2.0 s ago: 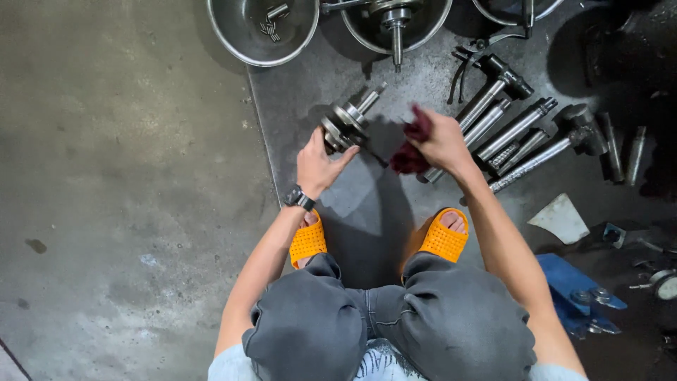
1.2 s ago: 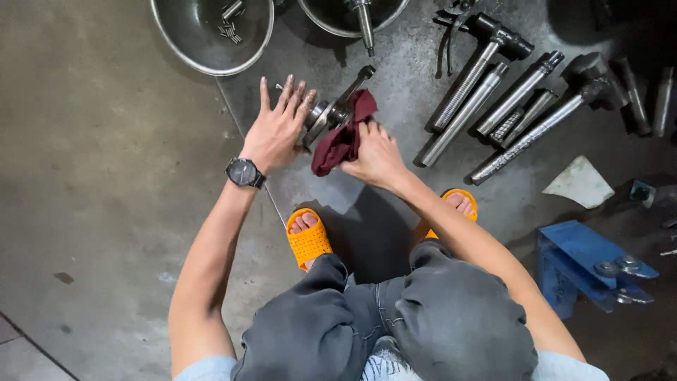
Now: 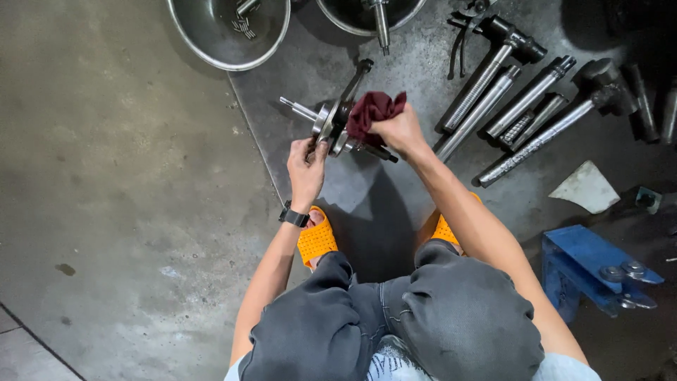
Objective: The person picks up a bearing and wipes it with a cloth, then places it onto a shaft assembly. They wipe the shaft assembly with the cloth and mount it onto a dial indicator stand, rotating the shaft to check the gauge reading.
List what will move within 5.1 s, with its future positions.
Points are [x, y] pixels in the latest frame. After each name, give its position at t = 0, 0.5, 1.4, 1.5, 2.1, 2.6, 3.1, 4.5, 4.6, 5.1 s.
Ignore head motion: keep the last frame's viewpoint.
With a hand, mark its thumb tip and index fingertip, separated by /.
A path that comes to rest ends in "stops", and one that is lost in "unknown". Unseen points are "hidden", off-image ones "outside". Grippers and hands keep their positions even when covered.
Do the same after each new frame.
steel crankshaft assembly with bearing: [336, 128] [334, 127] [330, 132] [327, 133] [333, 131] [456, 184] outside [636, 306] [631, 303] [612, 292]
maroon cloth: [373, 114] [362, 118] outside outside stops
left hand: [323, 142]/[319, 141] [324, 141]/[321, 141] [304, 144]/[307, 146] [295, 135]/[301, 137] [305, 123]/[308, 119] [426, 158]/[446, 152] outside [637, 283]/[631, 282] [636, 282]/[631, 280] [566, 260]/[558, 252]
right hand: [355, 122]/[373, 125] [351, 141]/[357, 123] outside [434, 125]/[430, 118] [365, 160]/[368, 157] [479, 234]/[489, 239] outside [635, 342]/[633, 335] [645, 343]/[616, 339] [623, 336]/[617, 337]

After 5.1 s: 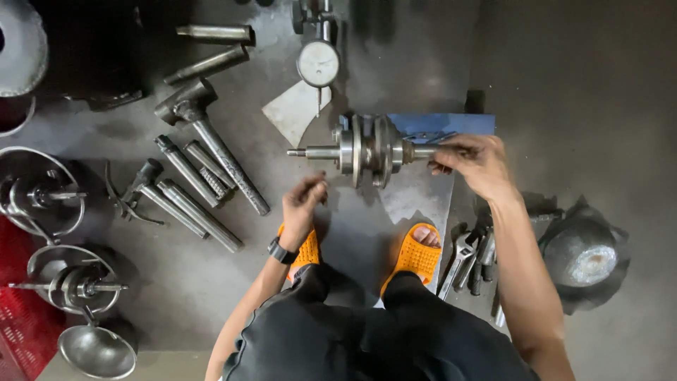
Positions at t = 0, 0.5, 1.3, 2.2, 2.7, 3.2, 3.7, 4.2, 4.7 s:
left hand: [324, 185]/[324, 179] [336, 212]/[339, 210] [333, 209]/[337, 210] [332, 210]/[336, 210] [332, 209]/[336, 209] [330, 211]/[337, 211] [330, 210]/[338, 211] [329, 210]/[337, 210] [280, 71]/[272, 47]
right hand: [433, 152]/[438, 154] [455, 135]/[442, 158] [445, 142]/[439, 163] [433, 152]/[436, 159] [441, 137]/[438, 150] [438, 170]/[438, 135] [437, 169]/[441, 141] [440, 163]/[441, 146] [426, 196]/[439, 178]

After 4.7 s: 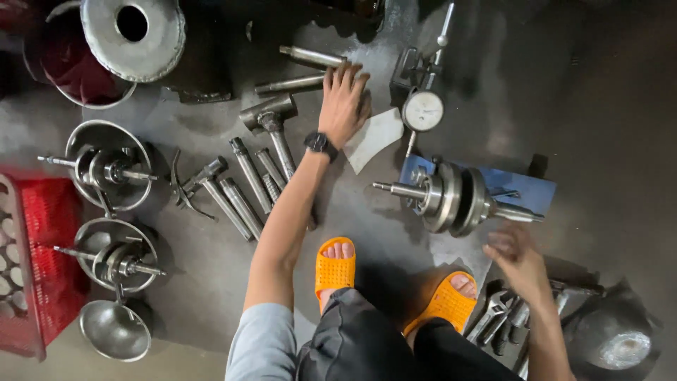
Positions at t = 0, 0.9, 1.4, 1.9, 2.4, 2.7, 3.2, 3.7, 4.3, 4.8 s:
dial indicator on magnetic stand: [422, 110] [422, 110] [424, 111] [425, 114] [417, 113] [418, 113] [411, 122] [410, 128] stops
left hand: [367, 100]/[367, 78] [375, 158]/[384, 119] [402, 94]/[408, 42] [378, 91]/[398, 103] [403, 90]/[390, 108] [399, 92]/[405, 47] [395, 95]/[405, 54] [387, 98]/[386, 104] [392, 114]/[374, 81] [396, 99]/[390, 57]
right hand: [485, 246]/[496, 230] [453, 275]/[459, 257] [446, 268]/[451, 252] [436, 261]/[443, 247] [441, 265]/[444, 256] [436, 267]/[441, 252] stops

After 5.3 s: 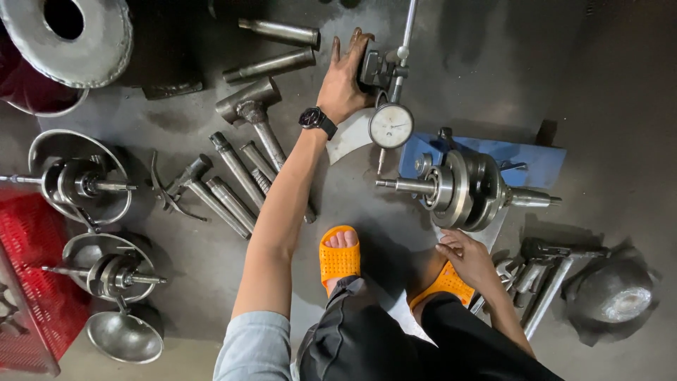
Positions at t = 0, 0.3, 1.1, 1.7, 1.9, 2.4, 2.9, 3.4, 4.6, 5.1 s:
left hand: [379, 94]/[369, 34] [373, 109]/[348, 83] [390, 82]/[398, 95] [396, 78]/[404, 81] [396, 79]/[405, 83] [350, 89]/[375, 95] [376, 92]/[374, 101] [354, 90]/[362, 36] [369, 89]/[366, 41] [374, 89]/[366, 40]
right hand: [438, 248]/[439, 232] [439, 248]/[441, 232] [570, 199]/[536, 191] [552, 192]/[534, 190] [552, 193]/[550, 191] [531, 201]/[532, 193] [544, 197]/[537, 195] [526, 211]/[529, 183] [551, 189]/[541, 194] [528, 211]/[531, 193]

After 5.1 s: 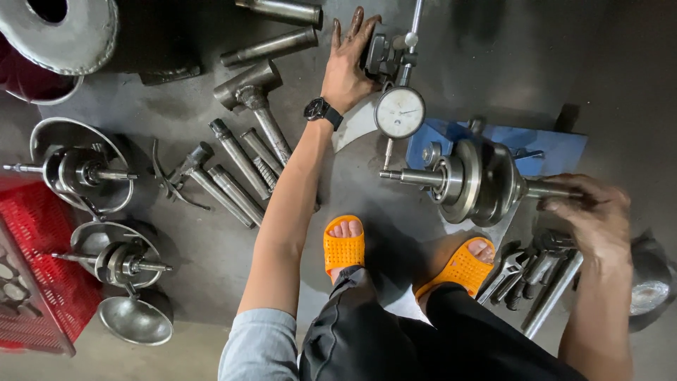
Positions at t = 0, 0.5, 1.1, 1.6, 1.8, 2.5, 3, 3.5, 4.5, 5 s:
right hand: [548, 204]/[552, 185] [553, 199]/[555, 184] [550, 203]/[554, 186] [560, 194]/[562, 186] [555, 207]/[554, 188] [546, 209]/[549, 185] [552, 204]/[553, 186] [558, 190]/[560, 186] [543, 206]/[547, 182] [549, 206]/[551, 190]

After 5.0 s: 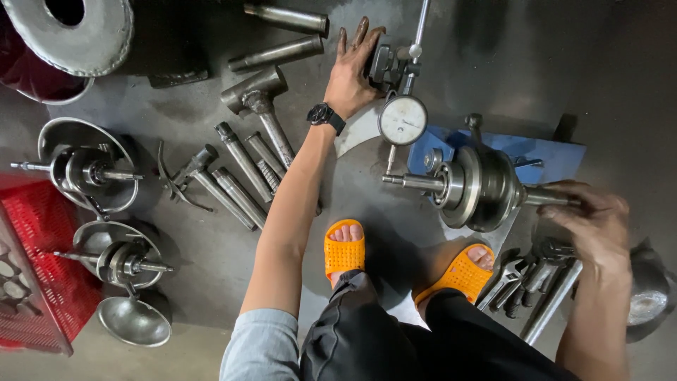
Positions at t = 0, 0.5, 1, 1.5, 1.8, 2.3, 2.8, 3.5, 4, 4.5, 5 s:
left hand: [386, 79]/[381, 29] [383, 79]/[380, 29] [373, 84]/[380, 29] [381, 60]/[382, 25] [377, 54]/[383, 20] [380, 56]/[386, 23] [391, 78]/[381, 29] [390, 81]/[381, 32] [384, 85]/[380, 31] stops
right hand: [549, 212]/[551, 196] [570, 191]/[549, 188] [616, 187]/[607, 163] [332, 122]/[318, 102] [322, 114]/[312, 96] [327, 124]/[315, 103] [540, 154]/[535, 141] [558, 194]/[556, 199] [556, 208]/[555, 199] [567, 200]/[565, 202] [557, 213]/[554, 195]

